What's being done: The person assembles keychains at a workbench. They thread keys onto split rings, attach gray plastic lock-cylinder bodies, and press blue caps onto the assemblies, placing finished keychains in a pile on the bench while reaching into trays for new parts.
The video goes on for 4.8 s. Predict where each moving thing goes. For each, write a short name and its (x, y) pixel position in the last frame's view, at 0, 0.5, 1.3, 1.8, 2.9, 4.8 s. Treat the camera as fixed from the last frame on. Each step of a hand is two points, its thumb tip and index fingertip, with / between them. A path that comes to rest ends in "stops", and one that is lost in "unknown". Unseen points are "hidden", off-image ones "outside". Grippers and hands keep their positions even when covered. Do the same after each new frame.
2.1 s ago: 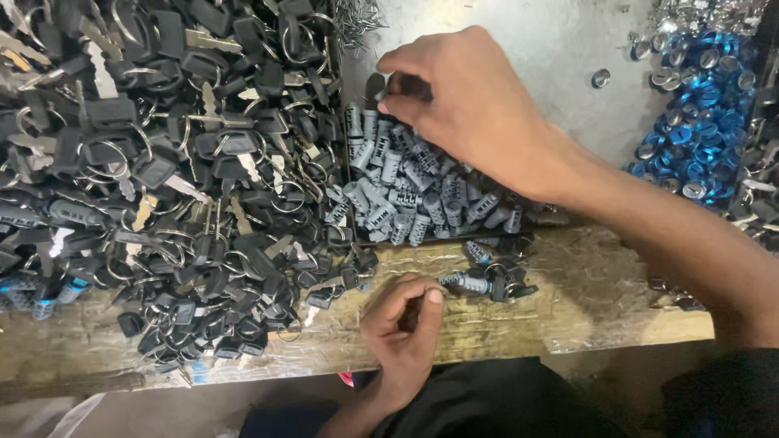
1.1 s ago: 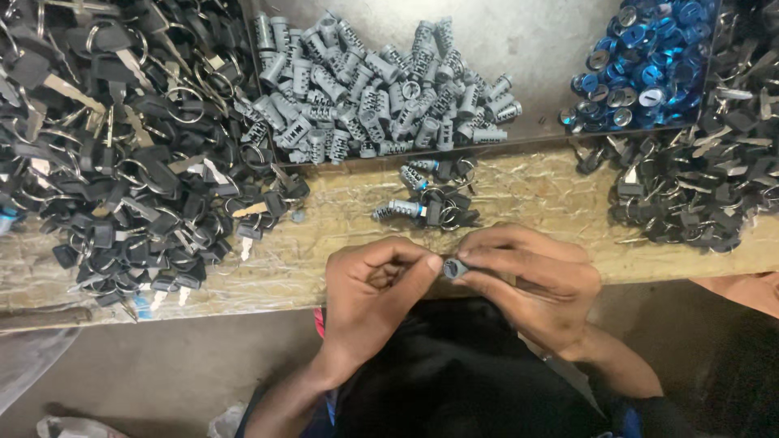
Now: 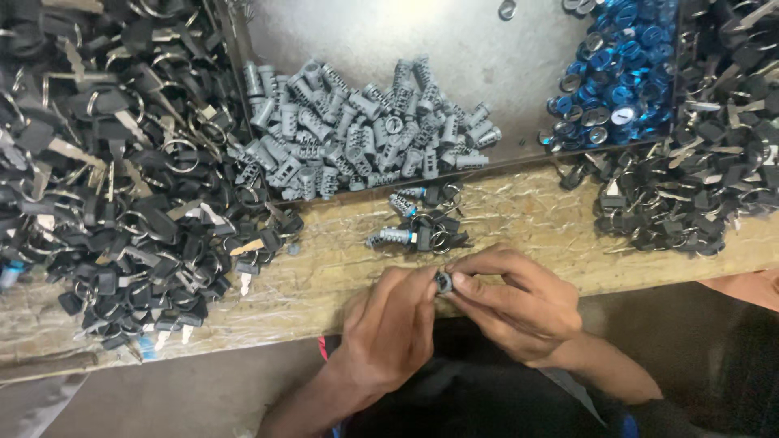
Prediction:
gray lock cylinder: (443, 283) (397, 276) (386, 260) (484, 343) (455, 302) hidden
blue metal cap: (506, 10) (506, 10) (485, 42) (478, 342) (452, 306) hidden
black-headed keys on ring: hidden hidden hidden hidden (525, 291) (426, 241)
left hand: (434, 284)/(431, 272) (396, 273)/(399, 264) (384, 276)/(380, 262) (460, 344)/(452, 316) (445, 309)/(447, 299) (430, 284)/(442, 272)
right hand: (450, 293)/(462, 275) (463, 213)/(485, 192) (491, 77)/(492, 58) (485, 357)/(488, 329) (528, 287)/(522, 270) (508, 224)/(507, 219)

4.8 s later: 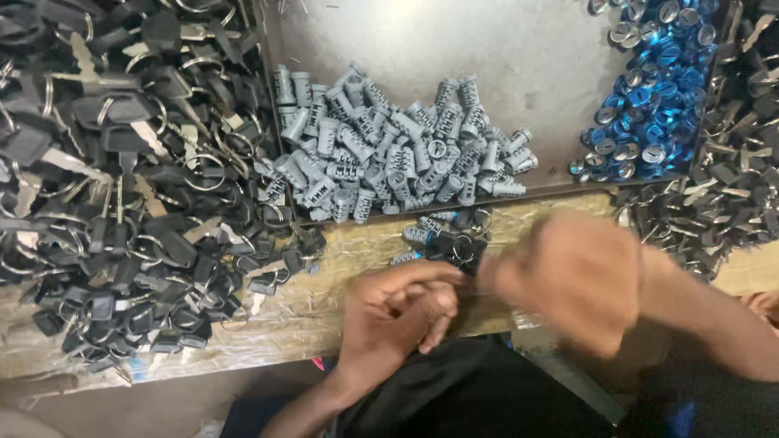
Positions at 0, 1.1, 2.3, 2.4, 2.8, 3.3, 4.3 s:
left hand: (447, 304)/(459, 291) (380, 288)/(382, 279) (442, 314)/(438, 314) (411, 295)/(413, 295) (398, 280)/(396, 276) (429, 302)/(435, 306) (415, 300)/(420, 304)
right hand: (521, 243)/(521, 239) (472, 12)/(479, 12) (489, 285)/(482, 276) (479, 170)/(473, 156) (372, 19)/(354, 10) (459, 308)/(475, 302) (502, 261)/(489, 243)

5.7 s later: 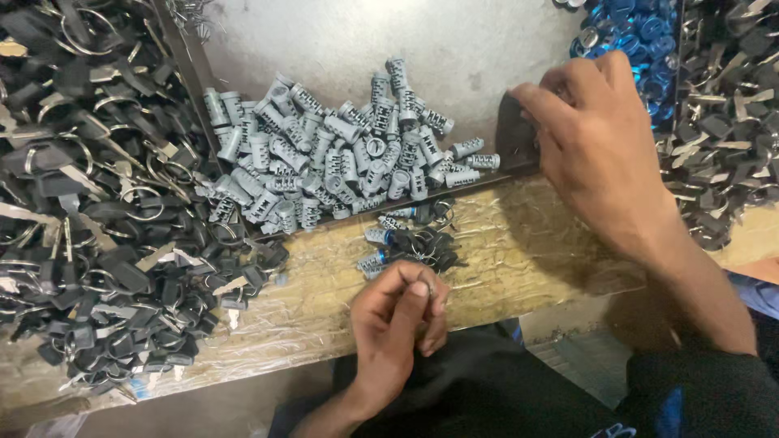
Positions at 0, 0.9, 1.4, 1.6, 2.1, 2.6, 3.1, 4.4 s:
gray lock cylinder: hidden (452, 301) (448, 304) (443, 310) (370, 291) (373, 289) (481, 336) (446, 321)
blue metal cap: hidden (528, 117) (528, 117) (528, 117) (535, 114) (496, 98) (488, 330) (451, 319)
left hand: (421, 285)/(435, 296) (436, 296)/(432, 299) (437, 301)/(431, 298) (440, 319)/(431, 301) (362, 291)/(357, 279) (365, 285)/(357, 277) (465, 325)/(472, 323) (449, 312)/(456, 304)
right hand: (549, 125)/(522, 96) (465, 304)/(468, 282) (461, 312)/(459, 284) (450, 305)/(454, 292) (545, 130)/(536, 111) (510, 112)/(506, 82) (501, 340)/(503, 318) (573, 257)/(585, 244)

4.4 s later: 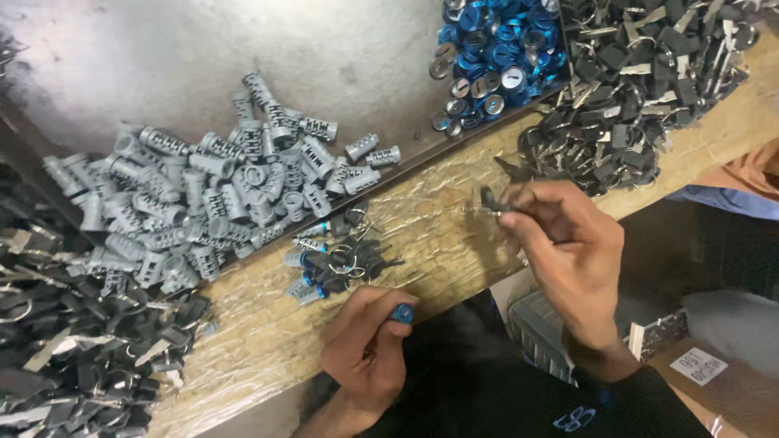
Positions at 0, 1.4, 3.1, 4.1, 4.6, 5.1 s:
gray lock cylinder: (398, 316) (374, 297) (295, 298) stops
blue metal cap: (403, 313) hidden (308, 296) stops
black-headed keys on ring: (495, 207) (383, 290) (335, 288) stops
left hand: (400, 306)/(406, 296) (372, 300)/(377, 281) (300, 300)/(301, 289) (378, 306)/(383, 306) (388, 300)/(393, 298) (305, 285)/(306, 279)
right hand: (510, 220)/(518, 205) (394, 297)/(403, 288) outside (426, 282)/(424, 283) (423, 281)/(412, 281) outside

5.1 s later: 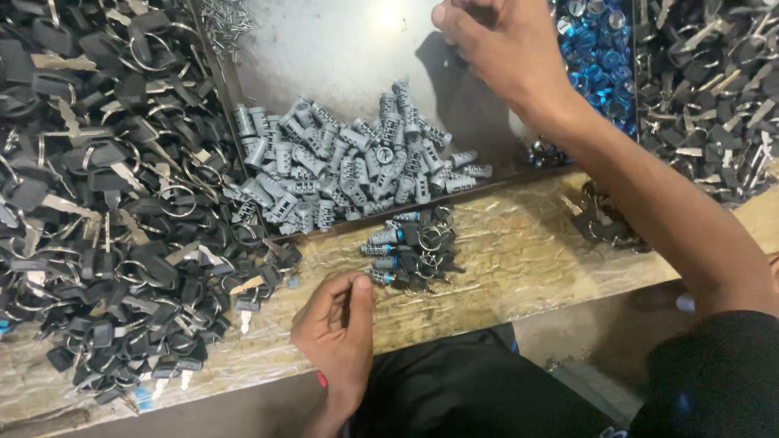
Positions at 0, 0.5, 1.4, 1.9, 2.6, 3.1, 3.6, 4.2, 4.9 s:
left hand: (363, 281)/(365, 276) (378, 290)/(382, 289) (453, 302)/(451, 305) (410, 287)/(412, 293) (394, 276)/(391, 275) (372, 265)/(378, 267) (370, 262)/(376, 264) (432, 303)/(445, 302) (433, 305)/(443, 303)
right hand: (442, 13)/(450, 27) (486, 196)/(480, 202) (478, 300)/(466, 303) (449, 198)/(440, 191) (354, 67)/(331, 53) unknown

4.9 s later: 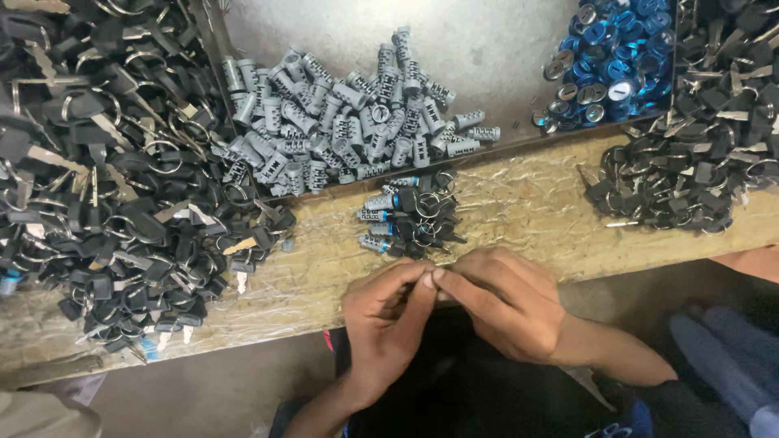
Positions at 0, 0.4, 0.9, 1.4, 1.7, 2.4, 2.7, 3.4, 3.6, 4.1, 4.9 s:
gray lock cylinder: (484, 134) (484, 134) (501, 213) (478, 276) (468, 279) (363, 268) (352, 263) (467, 299) (466, 324) (450, 314) (423, 298)
blue metal cap: hidden hidden hidden (554, 71) (554, 71) (557, 73) (529, 146) (474, 287) (478, 318) (463, 308) (437, 292)
gray lock cylinder: (470, 119) (470, 119) (470, 119) (470, 119) (470, 119) (470, 119) (474, 33) outside stops
left hand: (435, 275)/(445, 274) (425, 272)/(432, 279) (449, 264)/(463, 277) (459, 271)/(460, 280) (460, 275)/(455, 274) (362, 270)/(356, 260) (343, 265)/(334, 254) (443, 308)/(449, 305) (460, 325)/(460, 314) (481, 335)/(493, 321) (432, 289)/(432, 285)
right hand: (460, 287)/(453, 272) (485, 164)/(478, 133) (503, 219)/(492, 186) (488, 287)/(496, 263) (471, 289)/(485, 266) (566, 110)/(570, 83) (537, 63)/(541, 53) (483, 291)/(490, 273) (480, 328)/(488, 311) (482, 344)/(495, 326) (523, 287)/(535, 267)

